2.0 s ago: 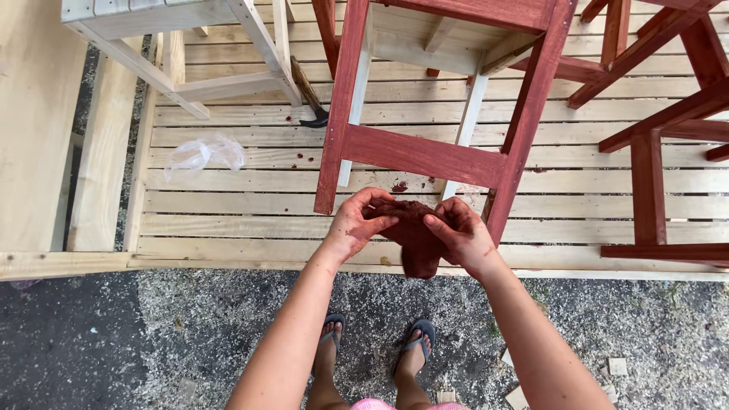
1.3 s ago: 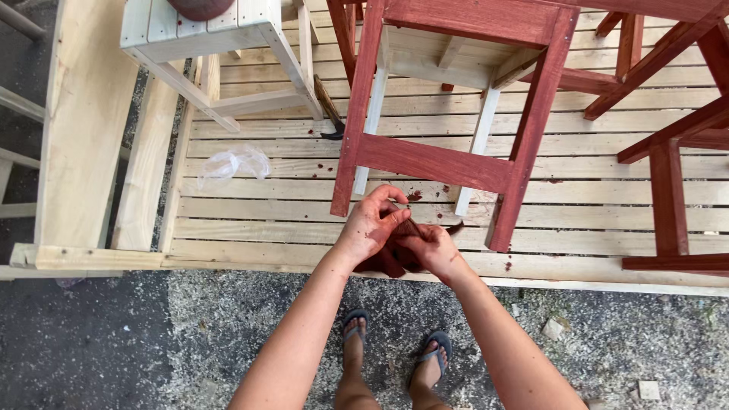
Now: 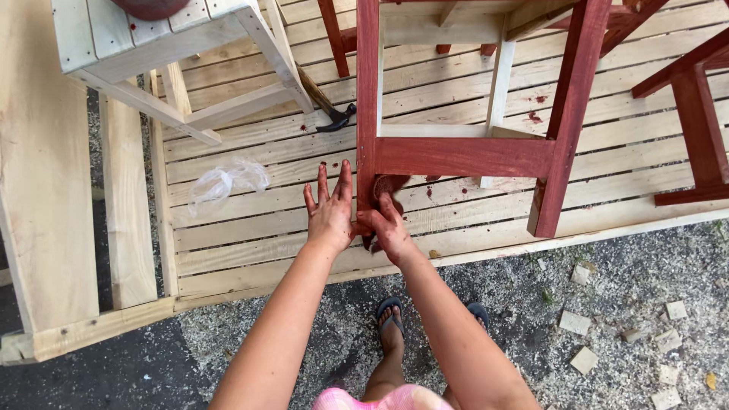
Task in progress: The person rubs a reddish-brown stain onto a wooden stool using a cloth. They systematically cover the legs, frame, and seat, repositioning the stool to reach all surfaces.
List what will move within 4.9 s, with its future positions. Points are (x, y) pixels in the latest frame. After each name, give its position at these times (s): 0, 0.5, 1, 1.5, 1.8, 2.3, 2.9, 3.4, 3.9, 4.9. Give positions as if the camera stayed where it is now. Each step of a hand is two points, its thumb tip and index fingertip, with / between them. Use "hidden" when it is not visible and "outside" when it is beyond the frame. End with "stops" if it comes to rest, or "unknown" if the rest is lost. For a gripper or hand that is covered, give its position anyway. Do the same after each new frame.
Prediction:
stain-soaked dark red cloth: (385, 191) (391, 189) (391, 205) (501, 186) (498, 205) (476, 197) (564, 193) (509, 128) (517, 136) (528, 158)
partly stained wooden stool: (469, 85) (469, 85) (469, 85) (469, 85) (469, 85) (469, 85) (497, 42) (466, 41) (461, 48) (457, 42)
left hand: (357, 230)/(343, 162) (357, 227)/(348, 158) (373, 230)/(344, 162) (371, 231)/(342, 163) (401, 233)/(400, 212) (505, 191)/(507, 192) (606, 215)/(609, 204) (574, 133)/(567, 134) (565, 105)/(564, 107) (577, 148)/(575, 141)
right hand: (364, 216)/(364, 205) (369, 212)/(374, 196) (406, 179)/(397, 168) (534, 183)/(526, 163) (540, 201)/(529, 180) (575, 220)/(552, 213) (650, 166)/(571, 178) (671, 136)/(598, 150) (651, 112)/(580, 138) (642, 105)/(568, 131)

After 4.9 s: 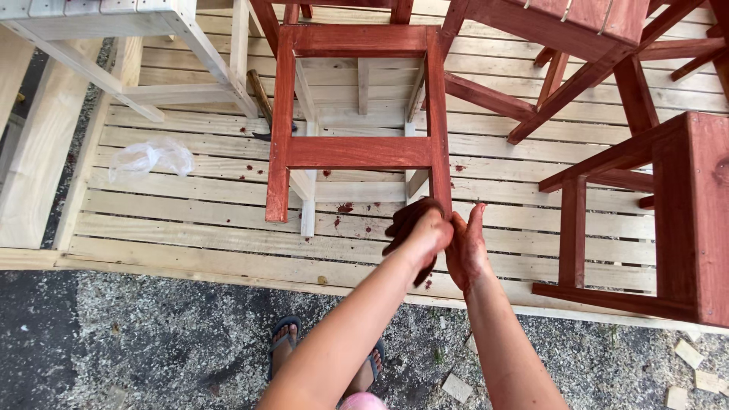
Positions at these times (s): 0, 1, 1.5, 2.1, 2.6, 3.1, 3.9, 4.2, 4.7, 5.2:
stain-soaked dark red cloth: (410, 224) (406, 208) (386, 199) (357, 185) (310, 199) (320, 208) (314, 236) (311, 222) (296, 179) (296, 203)
partly stained wooden stool: (359, 108) (358, 105) (365, 113) (356, 112) (347, 112) (341, 109) (345, 106) (339, 100) (337, 97) (336, 106)
left hand: (449, 228)/(451, 221) (406, 217)/(396, 206) (355, 217)/(367, 206) (309, 214)/(299, 173) (289, 251)/(294, 168) (292, 246)/(294, 164) (302, 233)/(294, 171) (288, 209)/(281, 162) (259, 178)/(257, 152) (269, 172)/(271, 157)
right hand: (485, 206)/(444, 211) (396, 251)/(375, 247) (444, 207)/(428, 187) (375, 169)/(369, 166) (311, 173)/(304, 188) (316, 164)/(310, 185) (324, 224)/(315, 225) (322, 239)/(311, 228) (269, 209)/(284, 161) (283, 218)/(293, 195)

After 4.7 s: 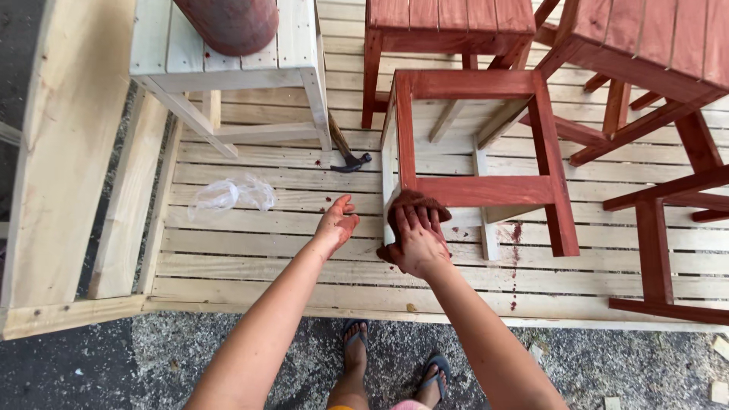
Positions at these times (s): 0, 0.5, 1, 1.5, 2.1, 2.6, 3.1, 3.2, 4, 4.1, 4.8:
stain-soaked dark red cloth: (412, 219) (401, 239) (421, 293) (517, 277) (475, 274) (443, 238) (433, 217) (476, 227) (422, 241) (444, 235) (422, 230)
partly stained wooden stool: (469, 146) (460, 152) (462, 155) (475, 154) (475, 154) (454, 157) (452, 162) (453, 162) (450, 168) stops
left hand: (361, 215)/(353, 189) (370, 209)/(366, 193) (392, 220)/(392, 202) (479, 287)/(492, 263) (459, 271)/(463, 244) (361, 203)/(376, 204) (347, 200)/(379, 209) (347, 201)/(379, 211) (348, 204)/(376, 212) (347, 204)/(376, 211) (347, 203)/(369, 212)
right hand: (387, 249)/(399, 202) (390, 254)/(396, 231) (443, 300)/(443, 292) (578, 271)/(557, 262) (496, 270)/(479, 258) (462, 223)/(438, 217) (474, 209)/(445, 200) (497, 210)/(474, 197) (425, 246)/(411, 229) (455, 238)/(446, 220) (431, 241)/(422, 223)

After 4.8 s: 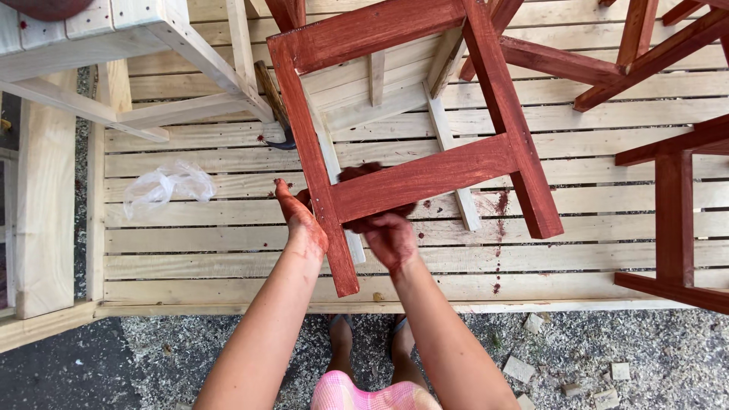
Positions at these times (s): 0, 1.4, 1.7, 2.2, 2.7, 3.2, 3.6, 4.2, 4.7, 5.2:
stain-soaked dark red cloth: (374, 205) (436, 223) (462, 225) (467, 247) (472, 246) (474, 242) (470, 245) (463, 237) (464, 245) (416, 246)
left hand: (276, 180)/(314, 186) (284, 182)/(319, 185) (334, 197)/(326, 184) (457, 247)/(449, 226) (459, 240)/(471, 229) (468, 245)/(466, 234) (467, 239)/(467, 222) (466, 241)/(466, 216) (472, 231)/(461, 226) (298, 193)/(301, 184)
right hand: (384, 219)/(376, 197) (453, 233)/(435, 211) (480, 224)/(484, 196) (492, 235)/(493, 201) (491, 235)/(485, 223) (486, 242)/(497, 236) (475, 231)/(482, 222) (485, 248)/(487, 243) (454, 251)/(451, 238) (424, 218)/(402, 219)

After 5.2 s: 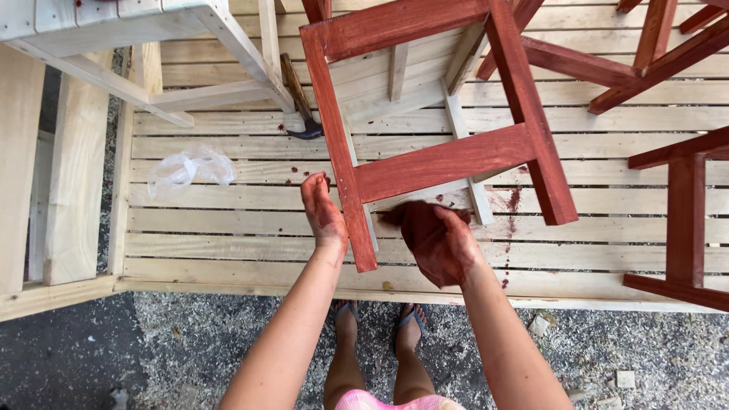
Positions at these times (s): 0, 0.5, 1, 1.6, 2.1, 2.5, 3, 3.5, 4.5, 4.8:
stain-soaked dark red cloth: (429, 237) (371, 189) (368, 191) (377, 221) (377, 213) (385, 214) (386, 223) (380, 202) (403, 218) (434, 209)
left hand: (320, 179)/(322, 171) (330, 180)/(325, 169) (340, 180)/(328, 171) (334, 178)/(324, 169) (330, 174)/(321, 165) (332, 173)/(324, 164) (338, 171)/(328, 164) (344, 168)/(333, 162) (353, 161)/(338, 154) (415, 224)/(429, 227)
right hand: (439, 210)/(417, 211) (405, 178)/(374, 169) (410, 189)/(374, 175) (408, 198)/(365, 188) (384, 217)/(360, 199) (384, 216)/(366, 202) (407, 232)/(372, 207) (434, 190)/(377, 168) (437, 209)/(400, 199) (499, 191)/(442, 177)

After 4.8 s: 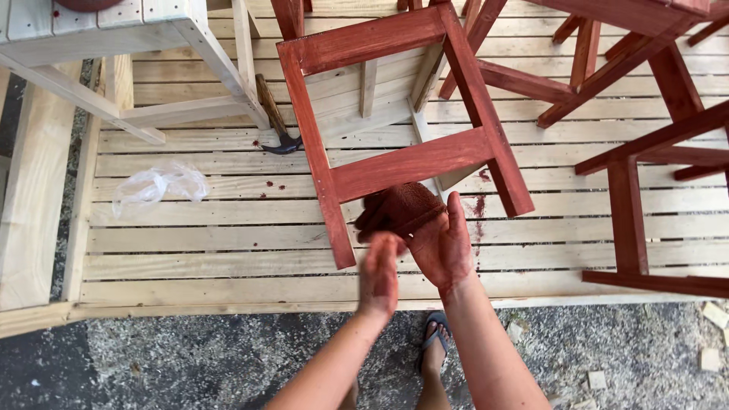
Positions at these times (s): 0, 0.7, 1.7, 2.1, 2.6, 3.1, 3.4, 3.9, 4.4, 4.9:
stain-soaked dark red cloth: (399, 212) (420, 191) (438, 178) (447, 177) (442, 186) (454, 195) (436, 197) (451, 186) (442, 209) (425, 242)
partly stained wooden stool: (393, 116) (393, 116) (388, 117) (386, 118) (385, 120) (383, 121) (382, 122) (378, 120) (374, 117) (382, 109)
left hand: (383, 230)/(396, 233) (442, 192)/(432, 179) (452, 188)/(457, 169) (469, 189)/(472, 172) (465, 184)/(470, 180) (476, 216)/(478, 201) (469, 200)/(470, 203) (472, 191)/(473, 192) (471, 238)/(471, 235) (423, 269)/(430, 265)
right hand: (454, 193)/(404, 183) (547, 176)/(544, 172) (535, 157)/(534, 154) (535, 158)/(531, 154) (538, 161)/(533, 157) (540, 163)/(534, 159) (540, 161)/(532, 158) (536, 159)/(528, 155) (532, 154)/(526, 153) (500, 241)/(496, 207)

